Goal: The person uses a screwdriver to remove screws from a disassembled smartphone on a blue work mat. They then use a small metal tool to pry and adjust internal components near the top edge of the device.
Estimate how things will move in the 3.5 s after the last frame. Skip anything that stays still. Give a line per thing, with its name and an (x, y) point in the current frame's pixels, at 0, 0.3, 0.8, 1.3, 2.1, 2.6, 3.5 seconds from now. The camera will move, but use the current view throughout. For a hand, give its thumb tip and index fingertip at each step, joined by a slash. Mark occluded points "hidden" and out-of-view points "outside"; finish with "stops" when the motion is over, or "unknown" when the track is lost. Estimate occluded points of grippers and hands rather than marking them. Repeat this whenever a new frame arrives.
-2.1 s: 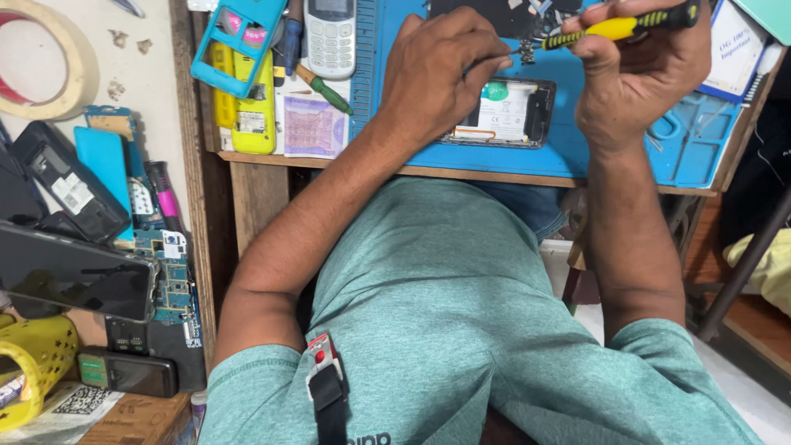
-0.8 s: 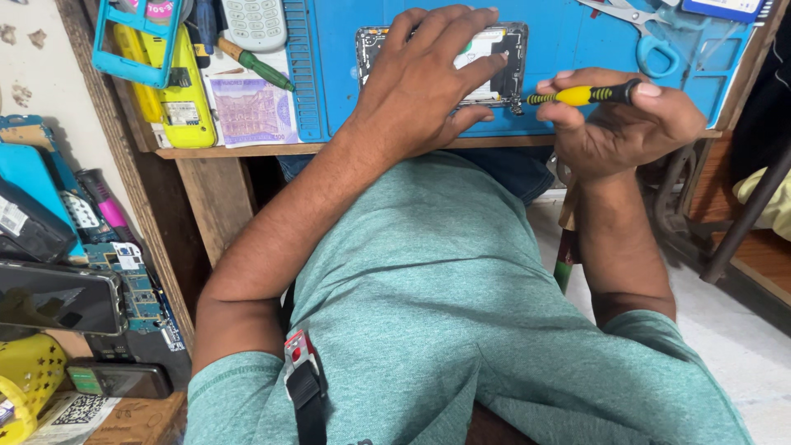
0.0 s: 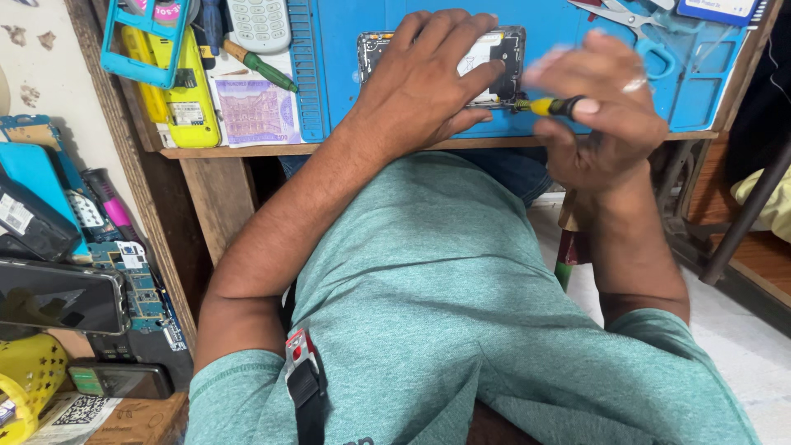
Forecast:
left hand: (483, 121)/(493, 64) (484, 121)/(493, 62) (485, 121)/(494, 64) (481, 123)/(496, 66) (482, 127)/(492, 71) (477, 124)/(496, 73) (464, 123)/(493, 78)
right hand: (527, 132)/(587, 105) (530, 122)/(598, 91) (521, 130)/(609, 80) (528, 137)/(586, 96) (520, 120)/(591, 78) (518, 119)/(596, 85) (522, 126)/(595, 95)

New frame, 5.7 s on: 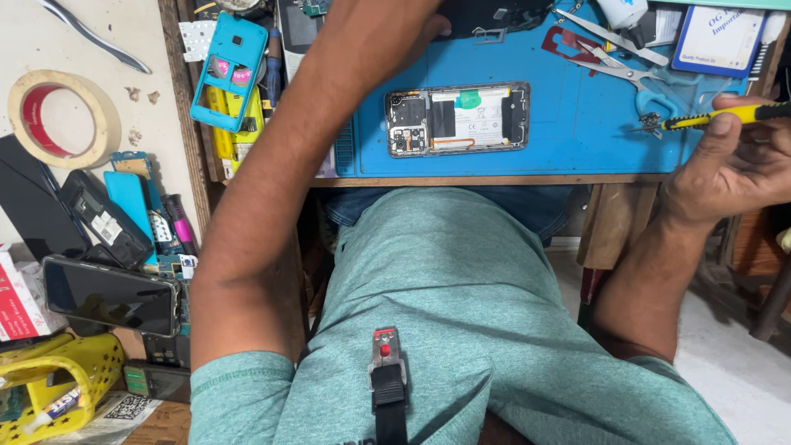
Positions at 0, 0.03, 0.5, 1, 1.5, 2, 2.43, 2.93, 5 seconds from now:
yellow and black screwdriver: (732, 115) (730, 116) (703, 114) (699, 115) (531, 21) (513, 16) (497, 62) (512, 52) outside
black phone back cover: (483, 12) (484, 12) (493, 16) (479, 11) (465, 7) (457, 20) outside outside hidden
right hand: (727, 107)/(734, 105) (723, 108)/(731, 106) (698, 113)/(777, 109) (694, 112)/(788, 101) (530, 20)/outside (519, 29)/(512, 12) (505, 72)/(502, 44) (506, 65)/(497, 47) outside

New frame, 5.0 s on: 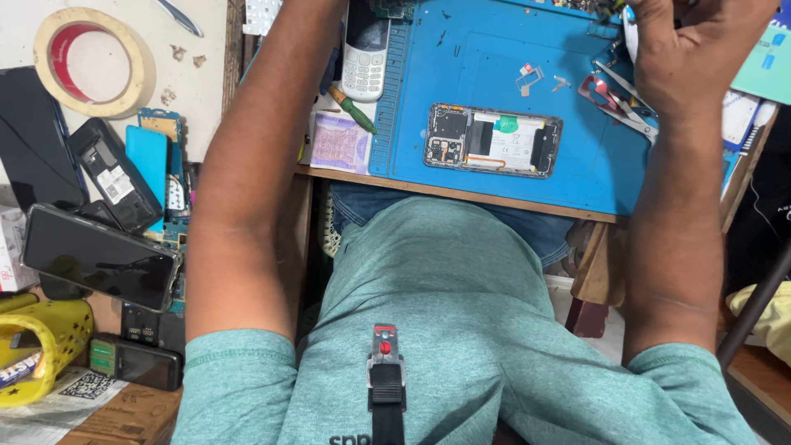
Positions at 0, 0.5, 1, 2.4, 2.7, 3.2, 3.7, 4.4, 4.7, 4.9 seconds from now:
yellow and black screwdriver: (624, 5) outside outside (719, 37) (709, 49) (693, 75) (694, 120) (660, 163) (636, 160) (653, 157)
right hand: outside outside outside (711, 39)/(756, 11) (682, 60)/(741, 33) (660, 81)/(745, 45) (667, 120)/(790, 128) (639, 165)/(732, 175) (613, 166)/(699, 176) (631, 150)/(671, 141)

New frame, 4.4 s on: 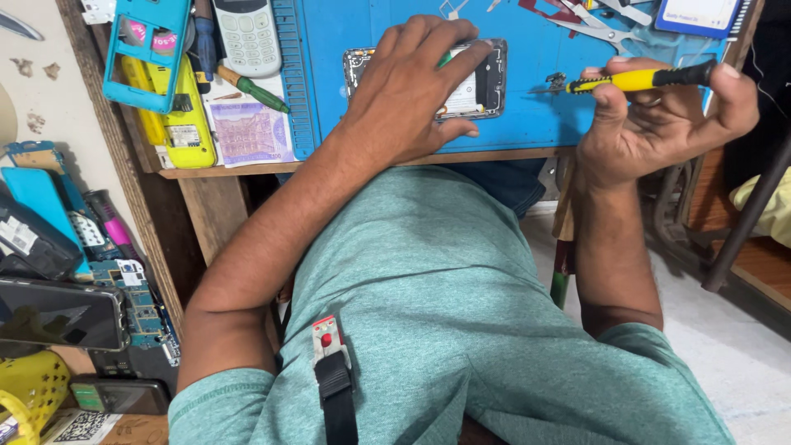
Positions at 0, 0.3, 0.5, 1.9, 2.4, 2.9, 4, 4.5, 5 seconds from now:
yellow and black screwdriver: (624, 82) (595, 83) (618, 74) (550, 28) (394, 33) (368, 37) (364, 29) (384, 23) (350, 33)
left hand: (470, 136)/(486, 43) (410, 148)/(425, 40) (357, 158)/(330, 39) (405, 149)/(404, 45) (380, 152)/(324, 28) (380, 144)/(322, 25) (375, 143)/(326, 31) (376, 142)/(326, 33) (385, 142)/(328, 32)
right hand: (601, 88)/(711, 83) (570, 94)/(670, 92) (591, 70)/(637, 49) (517, 39)/(618, 14) (383, 49)/(431, 12) (362, 50)/(397, 13) (354, 64)/(381, 2) (369, 61)/outside (347, 75)/(369, 10)

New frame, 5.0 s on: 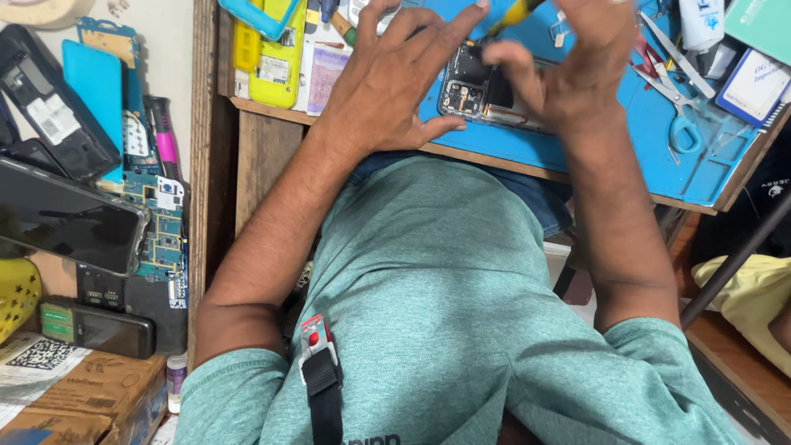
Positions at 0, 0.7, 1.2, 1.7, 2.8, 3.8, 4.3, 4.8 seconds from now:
yellow and black screwdriver: (517, 12) (609, 22) (653, 26) (620, 11) (662, 21) (712, 38) (712, 41) (703, 54)
left hand: (462, 130)/(473, 7) (465, 132)/(486, 9) (494, 138)/(508, 32) (521, 119)/(533, 32) (582, 63)/(577, 53) (580, 65)/(573, 59) stops
right hand: (483, 52)/outside outside (668, 44)/outside (628, 6)/outside (687, 31)/outside (686, 45)/outside (685, 44)/outside (671, 59)/outside

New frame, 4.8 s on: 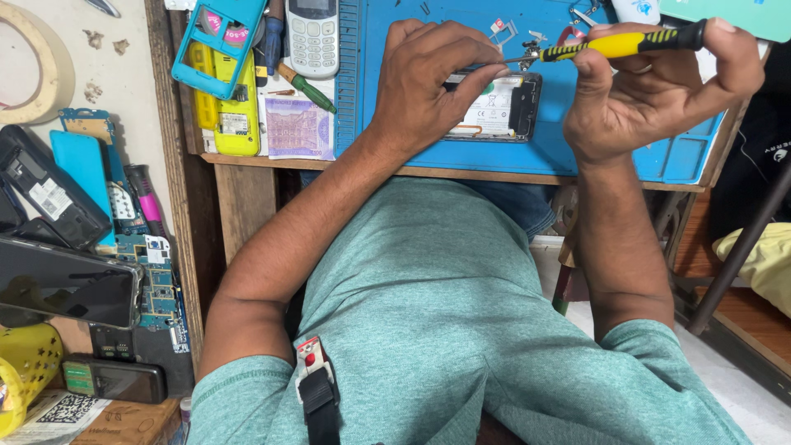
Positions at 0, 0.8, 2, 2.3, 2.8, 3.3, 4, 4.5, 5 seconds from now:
yellow and black screwdriver: (611, 46) (495, 81) (422, 113) (426, 104) (430, 102) (423, 95) (422, 100) (678, 55) (664, 126)
left hand: (503, 73)/(494, 67) (397, 133)/(395, 56) (407, 149)/(403, 60) (398, 147)/(400, 59) (399, 149)/(398, 61) (402, 146)/(398, 58) (407, 146)/(401, 57) (397, 150)/(398, 94) (444, 154)/(418, 148)
right hand: (586, 54)/(712, 38) (481, 100)/(560, 70) (410, 132)/(441, 93) (393, 133)/(420, 93) (400, 134)/(421, 102) (398, 125)/(428, 81) (407, 126)/(443, 84) (631, 61)/(734, 36) (650, 128)/(744, 133)

